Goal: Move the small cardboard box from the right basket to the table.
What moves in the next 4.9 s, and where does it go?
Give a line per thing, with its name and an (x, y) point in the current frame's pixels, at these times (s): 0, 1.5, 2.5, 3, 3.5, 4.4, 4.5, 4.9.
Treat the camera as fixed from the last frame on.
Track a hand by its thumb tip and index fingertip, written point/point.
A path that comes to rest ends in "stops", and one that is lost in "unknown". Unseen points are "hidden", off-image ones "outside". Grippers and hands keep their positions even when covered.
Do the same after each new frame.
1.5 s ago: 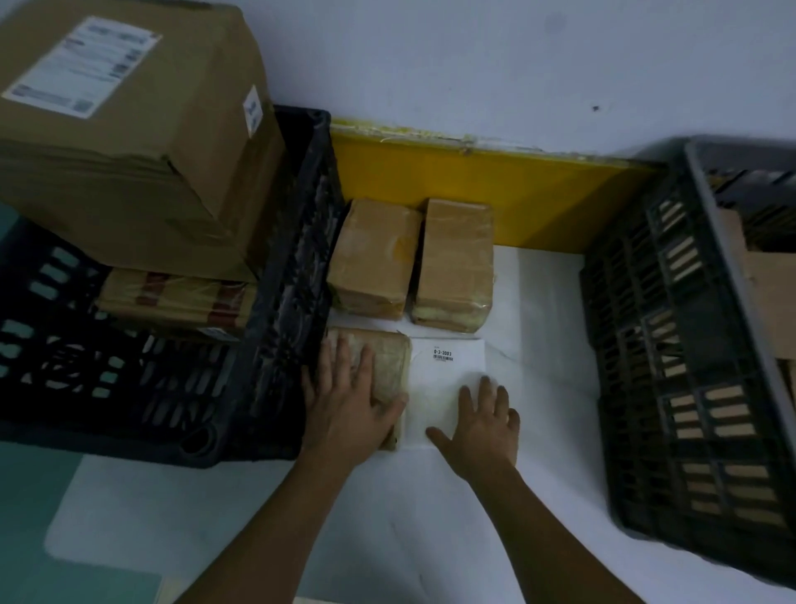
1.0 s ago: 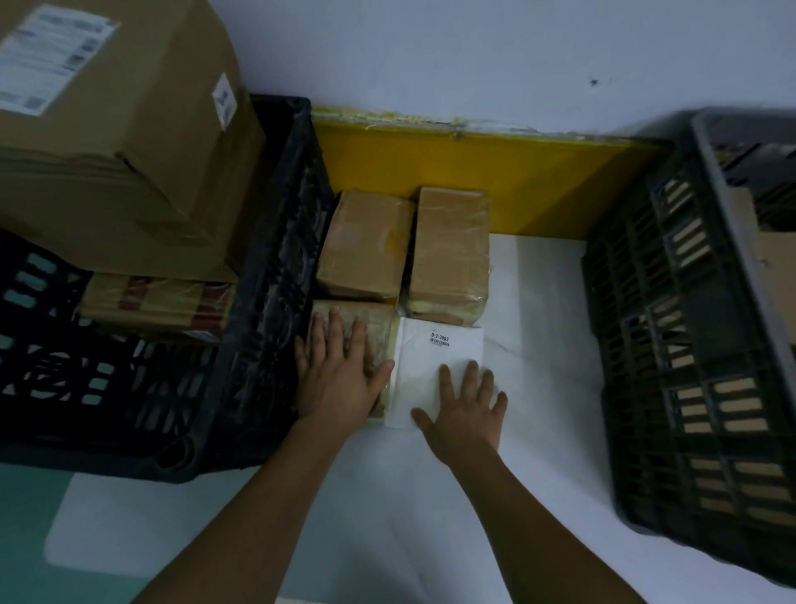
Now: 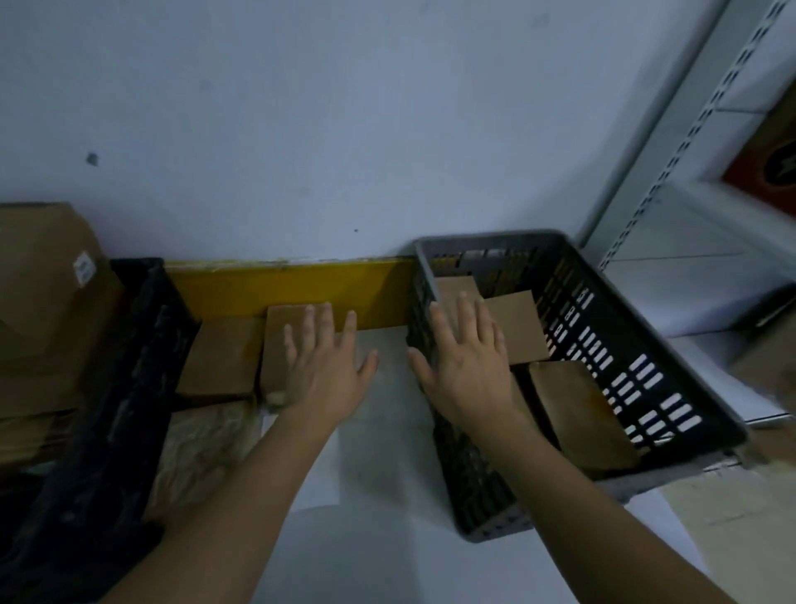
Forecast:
small cardboard box with yellow tape: (517, 326) (513, 315) (437, 261) (403, 287) (399, 320) (291, 373) (293, 378) (296, 386)
small plain cardboard box: (458, 299) (458, 299) (465, 307) (465, 305) (503, 255) (376, 318) (370, 322) (363, 337)
left hand: (376, 349)/(349, 310) (482, 339)/(452, 309) (419, 268)/(393, 266) (377, 299)/(367, 290) (375, 331)/(356, 321) (262, 386)/(250, 374) (265, 391)/(254, 378) (269, 402)/(260, 391)
right hand: (412, 350)/(440, 305) (516, 331)/(539, 312) (453, 337)/(469, 308) (439, 338)/(474, 311) (487, 291)/(517, 267) (346, 346)/(393, 317) (340, 351)/(383, 323) (340, 362)/(372, 344)

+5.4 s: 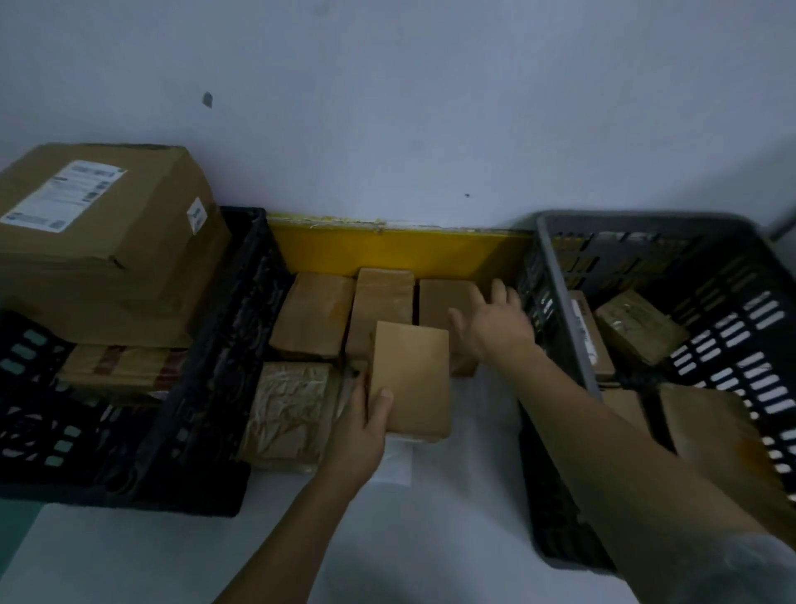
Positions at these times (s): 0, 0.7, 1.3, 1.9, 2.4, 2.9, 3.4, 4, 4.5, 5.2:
small cardboard box with yellow tape: (410, 380) (445, 418) (455, 430) stops
flat cardboard mailer box: (626, 411) (626, 411) (626, 411) (626, 411) (650, 481) (739, 364) (613, 348) (601, 361) (596, 355) (370, 337)
flat cardboard mailer box: hidden hidden hidden hidden hidden (639, 482) (639, 482) (615, 480) (660, 419) (665, 343)
left hand: (386, 388)/(373, 366) (430, 426)/(408, 404) (502, 384)/(472, 340) (630, 380)/(597, 322) (627, 392)/(592, 337) (633, 335)/(635, 332) (542, 331)/(538, 332) (529, 344)/(538, 353) (531, 336)/(532, 338) (315, 355)/(305, 346)
right hand: (452, 308)/(477, 285) (496, 352)/(521, 307) (576, 353)/(604, 312) (625, 444)/(623, 369) (635, 433)/(617, 390) (766, 274)/(744, 247) (617, 448)/(611, 372) (600, 443)/(605, 365) (632, 362)/(639, 335) (683, 252)/(690, 234)

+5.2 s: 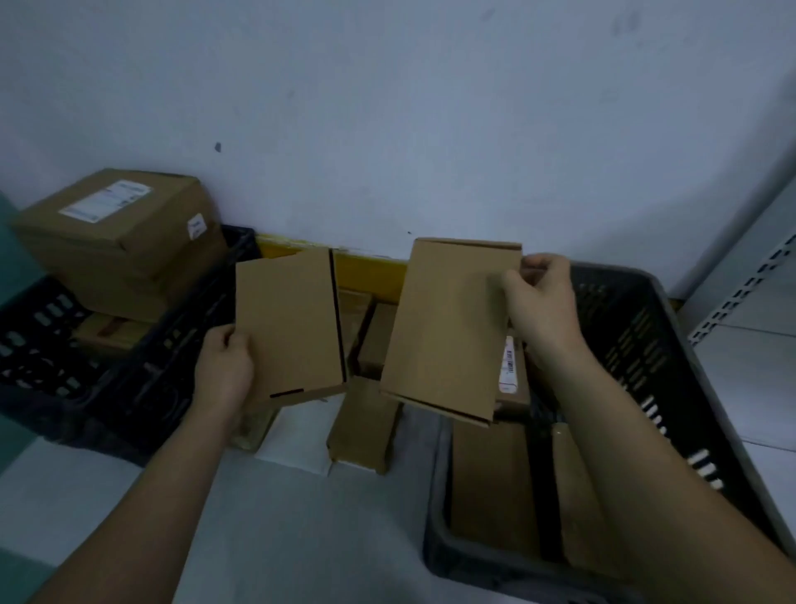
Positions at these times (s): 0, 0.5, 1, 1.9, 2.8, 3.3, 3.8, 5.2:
flat cardboard mailer box: (290, 328) (212, 387) (229, 391) (223, 375) (226, 383) stops
flat cardboard mailer box: (451, 329) (290, 402) (279, 419) (296, 429) (292, 423) stops
flat cardboard mailer box: (493, 488) (493, 488) (493, 488) (493, 488) (493, 488) (493, 488) (486, 485) (444, 312)
left hand: (236, 330)/(237, 327) (173, 379)/(182, 367) (197, 396)/(197, 367) (263, 409)/(253, 372) (372, 355)/(363, 312) (477, 387)/(454, 338) (469, 382)/(446, 336) (411, 288)/(410, 311)
right hand: (506, 274)/(523, 263) (342, 376)/(343, 352) (308, 422)/(319, 387) (276, 458)/(302, 418) (429, 369)/(466, 335) (502, 452)/(517, 389) (493, 473)/(485, 407) (497, 437)/(492, 393)

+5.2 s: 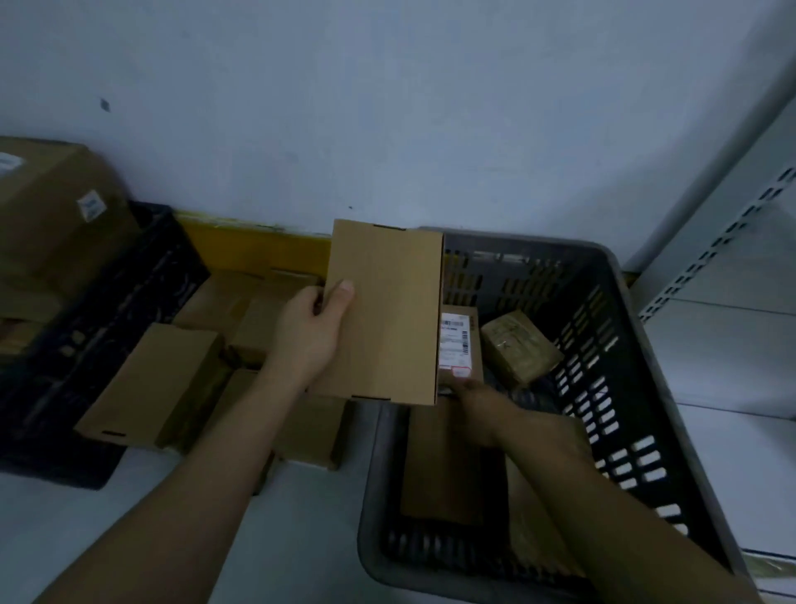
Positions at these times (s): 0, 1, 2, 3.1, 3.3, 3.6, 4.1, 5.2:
flat cardboard mailer box: (152, 385) (152, 385) (152, 385) (152, 385) (152, 385) (152, 385) (152, 385) (146, 404)
flat cardboard mailer box: (378, 311) (355, 322) (139, 301) (219, 292) (216, 304) (217, 305) (219, 297) (202, 301)
flat cardboard mailer box: (442, 461) (435, 475) (292, 340) (284, 311) (284, 312) (284, 311) (286, 312) (278, 311)
left hand: (345, 279)/(348, 303) (316, 305)/(322, 311) (73, 292)/(77, 283) (188, 302)/(186, 265) (220, 306)/(208, 294) (228, 312)/(200, 289) (194, 290)/(182, 275) (222, 366)/(209, 329)
right hand: (453, 424)/(448, 378) (462, 438)/(442, 408) (331, 275)/(346, 253) (310, 302)/(312, 282) (295, 303)/(309, 286) (282, 306)/(309, 288) (286, 308)/(313, 289) (281, 303)/(308, 290)

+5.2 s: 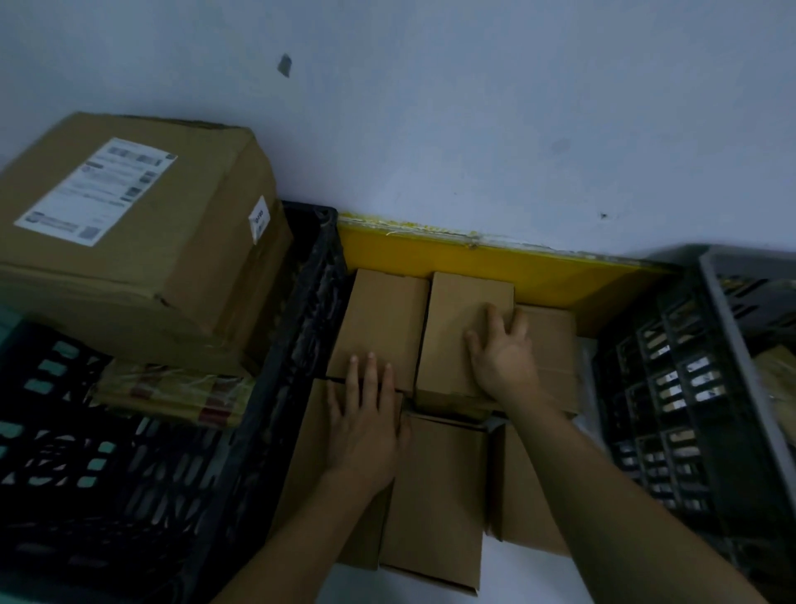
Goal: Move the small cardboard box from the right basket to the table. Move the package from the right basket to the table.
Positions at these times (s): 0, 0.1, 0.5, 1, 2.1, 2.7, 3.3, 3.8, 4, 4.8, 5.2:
brown package with orange patch: outside outside outside outside outside outside outside outside outside (760, 460) (493, 527)
small taped parcel with handwriting: (777, 386) (777, 386) (777, 386) (777, 386) (777, 386) hidden hidden outside outside outside outside
left hand: (410, 415)/(385, 364) (414, 415)/(386, 362) (455, 391)/(419, 329) (699, 422)/(632, 323) outside outside outside outside outside (627, 438)/(603, 380) (430, 502)/(439, 483)
right hand: (467, 330)/(490, 308) (470, 332)/(493, 308) (506, 350)/(537, 313) (761, 439)/outside (792, 576)/(793, 486) outside outside (772, 450)/(793, 378) (792, 434)/outside outside (666, 437)/(734, 366)

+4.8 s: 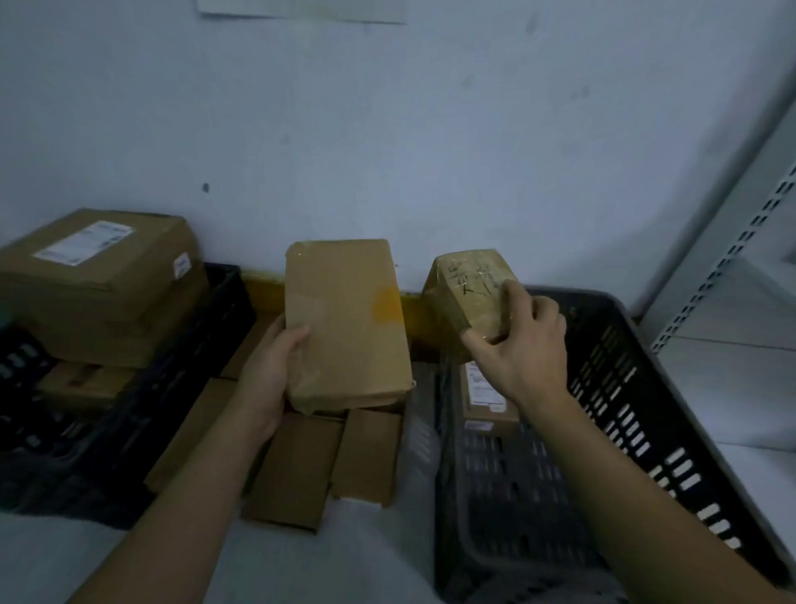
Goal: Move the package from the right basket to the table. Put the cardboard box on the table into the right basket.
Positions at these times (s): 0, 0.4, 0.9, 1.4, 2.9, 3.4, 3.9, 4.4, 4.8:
small cardboard box with yellow tape: (367, 456) (367, 456) (367, 456) (367, 456) (375, 437) (330, 384) (318, 376) (341, 378) (360, 376)
brown package with orange patch: (347, 324) (266, 416) (289, 452) (279, 439) (265, 438) (239, 435) stops
small taped parcel with handwriting: (470, 299) (361, 332) (358, 345) (359, 327) (287, 311) stops
left hand: (306, 328)/(311, 313) (238, 407)/(251, 403) (320, 451)/(282, 424) (329, 449)/(286, 416) (313, 450)/(307, 418) (305, 375)/(319, 373) (310, 377)/(315, 359) (311, 370)/(308, 338) (338, 376)/(344, 344)
right hand: (468, 334)/(511, 289) (368, 356)/(411, 324) (363, 372)/(401, 354) (371, 363)/(410, 343) (336, 470)/(388, 435) (323, 424)/(373, 387) (333, 420)/(372, 387) (289, 439)/(360, 390) (361, 408)/(398, 363)

